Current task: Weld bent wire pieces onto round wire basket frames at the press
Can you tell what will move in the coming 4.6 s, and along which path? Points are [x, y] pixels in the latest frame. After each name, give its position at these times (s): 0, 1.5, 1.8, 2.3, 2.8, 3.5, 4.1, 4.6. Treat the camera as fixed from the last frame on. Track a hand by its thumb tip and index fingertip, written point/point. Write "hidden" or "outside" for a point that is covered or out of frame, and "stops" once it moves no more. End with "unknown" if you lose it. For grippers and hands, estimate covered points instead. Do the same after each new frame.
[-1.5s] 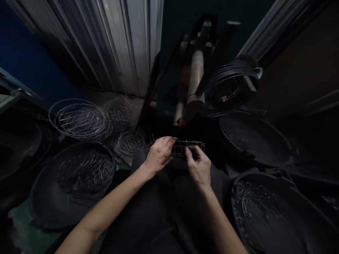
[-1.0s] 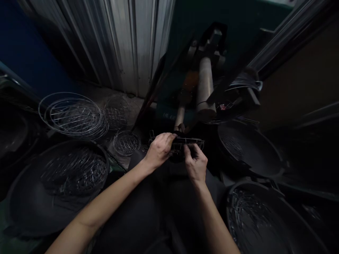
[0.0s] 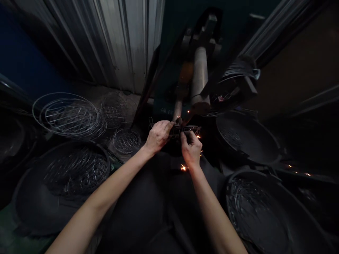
round wire basket frame: [176, 132] [185, 170] [183, 167] [181, 168] [182, 155] [178, 137] [177, 136] [180, 143]
small bent wire piece: hidden [236, 208] [195, 177] [191, 172] [189, 150] [184, 132] [184, 131] [189, 144]
left hand: [170, 133]/[175, 124] [170, 177]/[176, 155] [173, 177]/[180, 154] [170, 169]/[183, 157] [170, 156]/[185, 145] [168, 136]/[179, 127] [168, 135]/[179, 125] [169, 145]/[180, 132]
right hand: [181, 133]/[180, 137] [240, 205]/[241, 207] [198, 176]/[196, 177] [194, 172]/[192, 172] [188, 152]/[186, 152] [184, 134]/[183, 137] [183, 133]/[182, 135] [192, 142]/[192, 144]

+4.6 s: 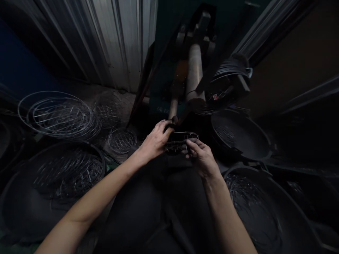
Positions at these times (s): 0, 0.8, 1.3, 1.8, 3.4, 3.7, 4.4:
round wire basket frame: [175, 142] [172, 141] [173, 137] [173, 136] [182, 179] [177, 185] [177, 191]
small bent wire piece: [184, 143] [180, 136] [180, 130] [180, 129] hidden hidden hidden
left hand: [164, 144]/[175, 131] [163, 141]/[175, 132] [164, 137]/[175, 125] [164, 134]/[175, 124] [166, 179]/[156, 162] [161, 181]/[152, 170] [139, 162]/[131, 157]
right hand: [187, 140]/[187, 142] [179, 137]/[178, 139] [179, 132]/[178, 134] [179, 130]/[178, 133] unknown

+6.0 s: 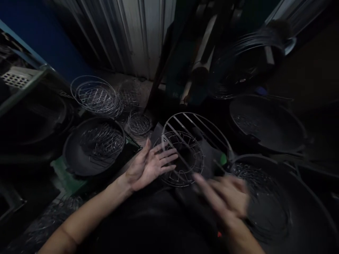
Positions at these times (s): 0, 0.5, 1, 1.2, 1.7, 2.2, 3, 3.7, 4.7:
round wire basket frame: [179, 158] [179, 158] [179, 158] [179, 158] [181, 158] [182, 157] [182, 157] [176, 157] [174, 133]
round wire grate with parallel bars: [197, 143] [181, 166] [182, 157] [182, 157] [183, 158] [183, 156] [183, 155] [177, 155] [174, 131]
left hand: [149, 138]/[166, 140] [167, 141]/[172, 141] [168, 138]/[172, 133] [169, 141]/[173, 135] [167, 141]/[170, 137] [176, 135]/[175, 120] [179, 138]/[183, 121] [166, 143]/[164, 115] [152, 122]/[141, 110]
right hand: [183, 185]/[176, 178] [209, 148]/[207, 140] [207, 158]/[206, 152] [207, 161]/[206, 156] [204, 166]/[204, 157] [212, 170]/[218, 161] [203, 184]/[213, 173] [192, 179]/[211, 172] [195, 127]/[216, 115]

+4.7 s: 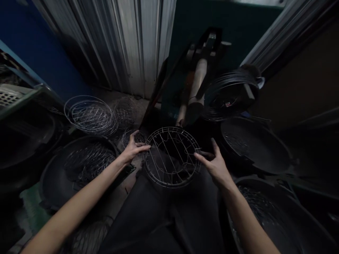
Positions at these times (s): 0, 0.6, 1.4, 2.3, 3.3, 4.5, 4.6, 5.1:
round wire basket frame: [172, 158] [173, 153] [174, 152] [175, 151] [157, 148] [157, 179] [154, 178] [152, 174]
round wire grate with parallel bars: [172, 156] [173, 150] [174, 149] [175, 148] [157, 146] [159, 175] [157, 174] [152, 171]
left hand: [150, 146]/[138, 131] [152, 138]/[141, 127] [153, 138]/[140, 126] [154, 139]/[141, 126] [140, 145]/[125, 140] [125, 171]/[117, 161] [131, 168]/[123, 153] [133, 169]/[124, 151]
right hand: [194, 153]/[212, 139] [196, 142]/[212, 131] [196, 141]/[213, 132] [197, 142]/[214, 131] [184, 160]/[192, 154] [175, 184]/[192, 172] [174, 182]/[191, 169] [169, 174]/[184, 162]

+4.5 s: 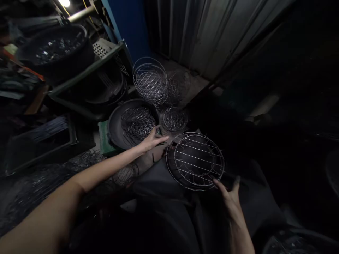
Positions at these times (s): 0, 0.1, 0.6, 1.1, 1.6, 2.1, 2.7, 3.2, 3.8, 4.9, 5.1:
round wire basket frame: [195, 162] [193, 159] [190, 154] [202, 145] [208, 141] [195, 145] [187, 147] [188, 154] [192, 154] [224, 135] [226, 136]
round wire grate with parallel bars: [198, 159] [196, 157] [191, 152] [204, 142] [210, 137] [196, 143] [189, 145] [191, 152] [194, 152] [227, 131] [229, 131]
left hand: [169, 139]/[162, 127] [175, 139]/[169, 123] [174, 141]/[169, 121] [180, 134]/[169, 113] [185, 130]/[170, 109] [176, 138]/[162, 120] [173, 142]/[158, 128] [171, 152]/[154, 133] [180, 136]/[175, 117] [202, 114]/[185, 97] [202, 113]/[185, 99]
right hand: [213, 177]/[237, 178] [212, 174]/[237, 174] [212, 165]/[232, 162] [236, 155]/[262, 144] [252, 144]/[271, 131] [251, 152]/[254, 147] [214, 161]/[222, 160] [208, 168]/[224, 165] [216, 165]/[238, 162] [268, 139]/[273, 127] [274, 136]/[274, 126]

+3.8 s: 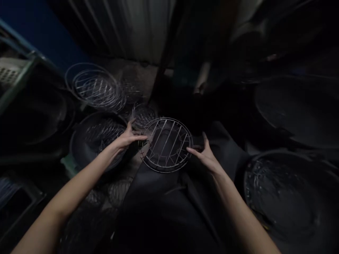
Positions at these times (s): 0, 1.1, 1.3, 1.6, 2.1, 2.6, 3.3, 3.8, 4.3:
round wire basket frame: [167, 145] [181, 118] [183, 118] [183, 118] [182, 117] [183, 116] [167, 144] [196, 125] [203, 155]
round wire grate with parallel bars: [167, 143] [181, 113] [183, 112] [182, 111] [182, 112] [183, 111] [157, 146] [185, 124] [201, 157]
left hand: [148, 136]/[137, 118] [153, 108]/[135, 97] [153, 107]/[136, 98] [155, 108]/[137, 100] [157, 112]/[138, 101] [156, 111]/[137, 100] [142, 147]/[143, 144] [177, 166]/[177, 160] [190, 167]/[197, 148]
right hand: [187, 146]/[204, 132] [209, 107]/[211, 95] [211, 103]/[211, 93] [213, 98]/[210, 90] [212, 101]/[211, 89] [212, 100]/[218, 90] [187, 155]/[192, 146] [196, 155]/[189, 155] [207, 191]/[199, 179]

